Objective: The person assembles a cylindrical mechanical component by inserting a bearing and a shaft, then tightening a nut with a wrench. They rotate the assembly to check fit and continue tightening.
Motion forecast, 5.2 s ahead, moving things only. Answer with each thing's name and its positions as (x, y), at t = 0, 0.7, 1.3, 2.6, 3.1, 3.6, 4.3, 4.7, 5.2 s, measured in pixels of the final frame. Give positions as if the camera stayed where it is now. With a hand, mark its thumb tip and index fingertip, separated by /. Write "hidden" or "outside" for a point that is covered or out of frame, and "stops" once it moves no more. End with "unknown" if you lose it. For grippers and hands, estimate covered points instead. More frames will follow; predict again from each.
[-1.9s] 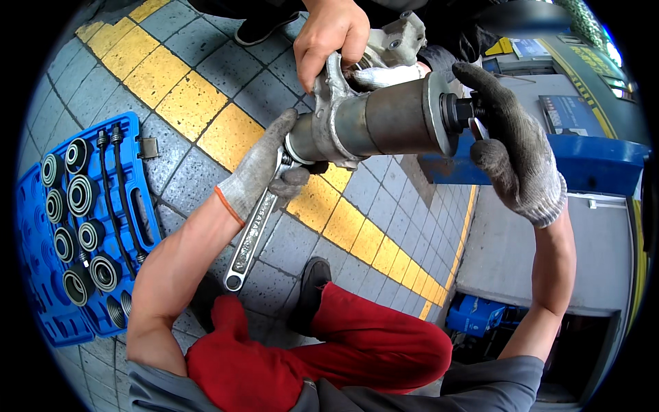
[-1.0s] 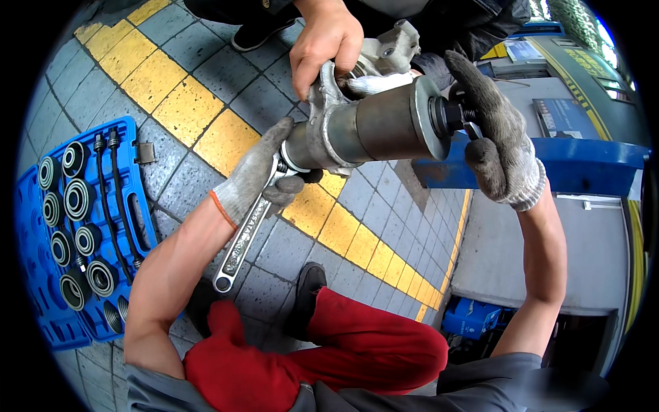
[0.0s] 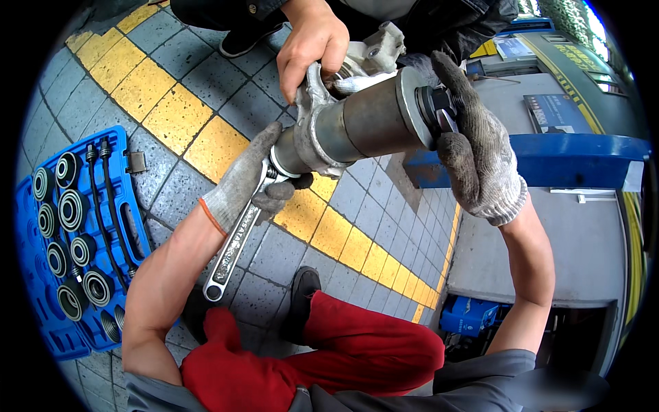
metal knuckle with cylindrical bearing press: (343, 128) (343, 131) (329, 121) (364, 147) (373, 158) (371, 163) (373, 164) (369, 164) (359, 159)
adjustable wrench: (241, 233) (247, 244) (251, 230) (271, 241) (269, 243) (263, 242) (256, 235) (254, 234) (251, 224)
combination wrench: (453, 134) (457, 205) hidden (475, 158) (498, 147) (476, 137) (465, 117) (458, 120) (462, 127)
left hand: (274, 126)/(303, 170) (275, 128)/(306, 155) (255, 117)/(296, 149) (284, 136)/(319, 159) (288, 141)/(314, 157) (283, 144)/(310, 160) (284, 140)/(309, 158) (284, 141)/(307, 159) (278, 135)/(307, 153)
right hand: (439, 134)/(440, 65) (448, 182)/(448, 131) (443, 144)/(425, 72) (470, 152)/(467, 91) (480, 171)/(474, 104) (462, 169)/(442, 101) (467, 187)/(437, 102) (465, 183)/(438, 111) (455, 175)/(429, 109)

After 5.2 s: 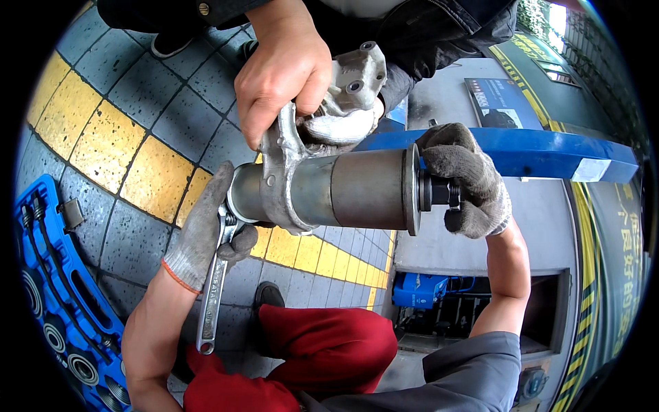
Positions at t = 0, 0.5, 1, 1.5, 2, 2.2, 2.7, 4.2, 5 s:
adjustable wrench: (216, 280) (216, 285) (226, 292) (235, 290) (225, 287) (223, 286) (231, 287) (229, 282) (235, 287)
combination wrench: (451, 180) (454, 196) (440, 224) (453, 231) (450, 196) (444, 193) (448, 193) (442, 197) (438, 223)
right hand: (437, 226)/(418, 158) (445, 246)/(420, 151) (435, 234)/(428, 141) (465, 216)/(452, 146) (437, 200)/(426, 124) (430, 198)/(419, 124) (425, 201)/(424, 120) (424, 200)/(419, 114) (432, 220)/(432, 152)

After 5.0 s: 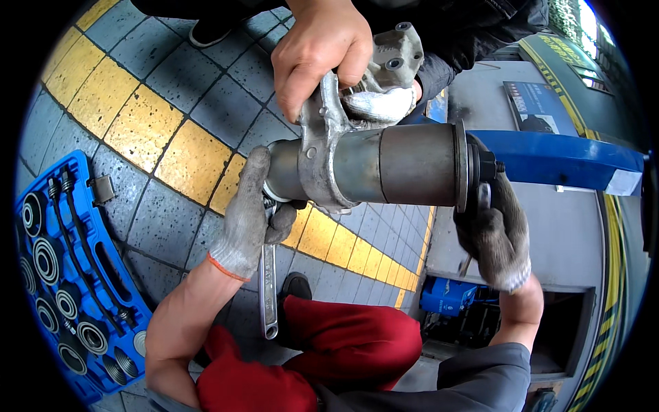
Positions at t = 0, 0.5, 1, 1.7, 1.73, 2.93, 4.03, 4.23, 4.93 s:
metal knuckle with cylindrical bearing press: (367, 166) (346, 162) (357, 165) (316, 157) (316, 157) (354, 133) (353, 105) (354, 116) (323, 112)
adjustable wrench: (268, 268) (260, 266) (263, 273) (242, 280) (242, 279) (235, 270) stops
combination wrench: (480, 218) (471, 185) (477, 233) (307, 248) (306, 246) (321, 247) stops
left hand: (256, 150)/(301, 173) (241, 146)/(288, 165) (248, 151)/(299, 193) (260, 217)/(255, 227) (257, 219)/(252, 228) (295, 183)/(264, 163) (301, 176)/(270, 147) (300, 176)/(272, 142) (271, 178)/(263, 137)
right hand: (475, 212)/(476, 144) (449, 187)/(452, 102) (472, 219)/(469, 159) (299, 228)/(311, 215) (298, 226)/(309, 215) (471, 200)/(483, 118) (383, 136)/(370, 116) (384, 133)/(359, 120) (402, 153)/(409, 128)

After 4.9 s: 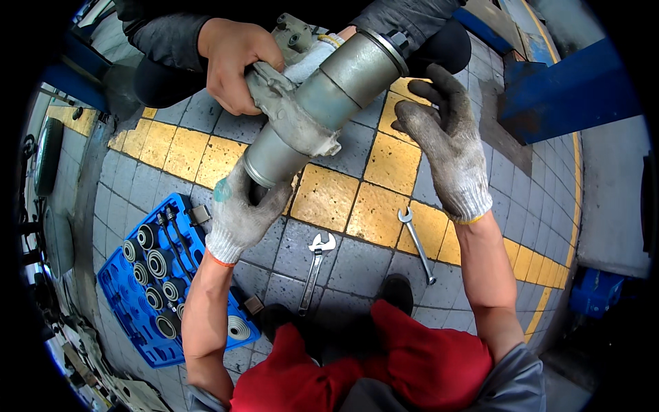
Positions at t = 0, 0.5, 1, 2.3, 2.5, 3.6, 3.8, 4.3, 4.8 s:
metal knuckle with cylindrical bearing press: (321, 105) (323, 113) (315, 118) (326, 114) (315, 103) (277, 117) (277, 117) (262, 98) (288, 113)
left hand: (285, 185)/(271, 151) (295, 195)/(276, 155) (302, 194)/(286, 155) (293, 190)/(276, 164) (279, 187)/(259, 164) (411, 300)/(440, 259) (247, 234)/(212, 168) (262, 208)/(246, 168) (305, 189)/(282, 166)
right hand: (401, 111)/(432, 74) (368, 112)/(409, 27) (346, 108)/(344, 57) (431, 150)/(435, 96) (424, 192)/(425, 178) (411, 209)/(413, 202) (420, 220)/(424, 207) (409, 235)/(414, 217) (412, 233)/(417, 217)

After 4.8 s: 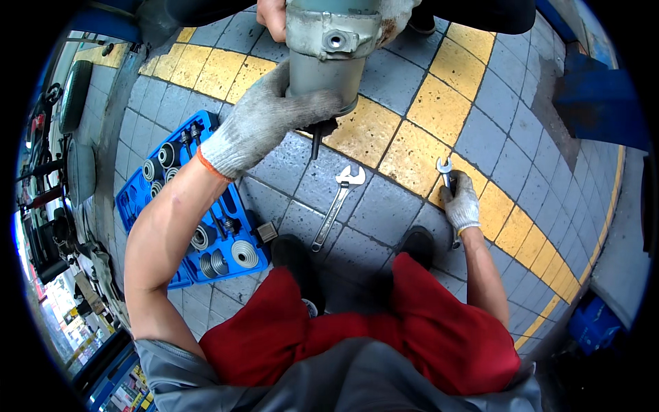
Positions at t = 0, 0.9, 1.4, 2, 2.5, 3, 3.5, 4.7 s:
metal knuckle with cylindrical bearing press: (332, 26) (327, 2) outside outside (356, 10) (377, 48) (364, 56) (341, 56)
combination wrench: (450, 198) (449, 198) (449, 198) (452, 200) (451, 200) (451, 199) (451, 201) (469, 197)
left hand: (339, 100)/(318, 80) (308, 59)/(314, 78) (267, 61)/(317, 87) (318, 93)/(330, 91) (345, 133)/(333, 94) (350, 131)/(323, 68) (345, 120)/(337, 79) (345, 128)/(355, 94)
right hand: (446, 188)/(455, 173) (444, 187)/(454, 173) (444, 188)/(453, 174) (447, 186)/(456, 176) (446, 188)/(455, 176) (445, 188)/(454, 176) (446, 188)/(454, 175) (466, 179)/(475, 172)

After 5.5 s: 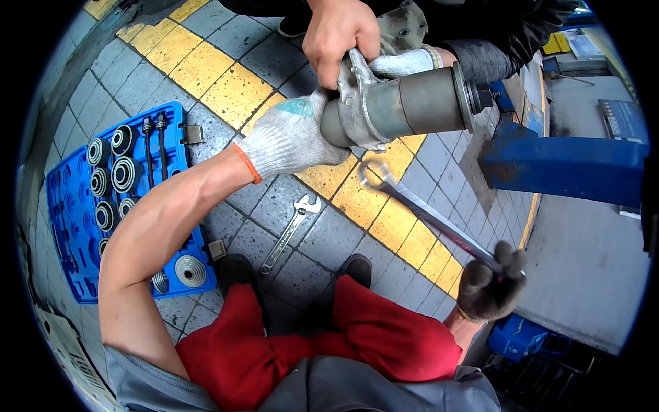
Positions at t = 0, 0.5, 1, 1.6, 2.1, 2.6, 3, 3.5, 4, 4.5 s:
metal knuckle with cylindrical bearing press: (391, 108) (398, 107) (410, 117) (415, 129) (410, 132) (406, 126) (399, 122) (399, 121) (399, 121) (369, 119)
combination wrench: (438, 221) (406, 184) (400, 197) (418, 203) (419, 190) (401, 158) (394, 150) (397, 144) (395, 140) (431, 214)
left hand: (346, 155)/(329, 105) (343, 156)/(320, 108) (346, 159)/(331, 108) (347, 152)/(340, 109) (347, 157)/(340, 113) (350, 163)/(339, 113) (351, 164)/(339, 113) (353, 166)/(337, 112) (353, 165)/(335, 112) (339, 170)/(320, 114)
right hand: (520, 274)/(503, 268) (440, 253)/(441, 248) (408, 242)/(404, 230) (417, 241)/(410, 230) (414, 236)/(415, 221) (410, 222)/(412, 205) (411, 214)/(412, 195) (403, 214)/(414, 193) (406, 210)/(417, 188) (407, 232)/(395, 239)

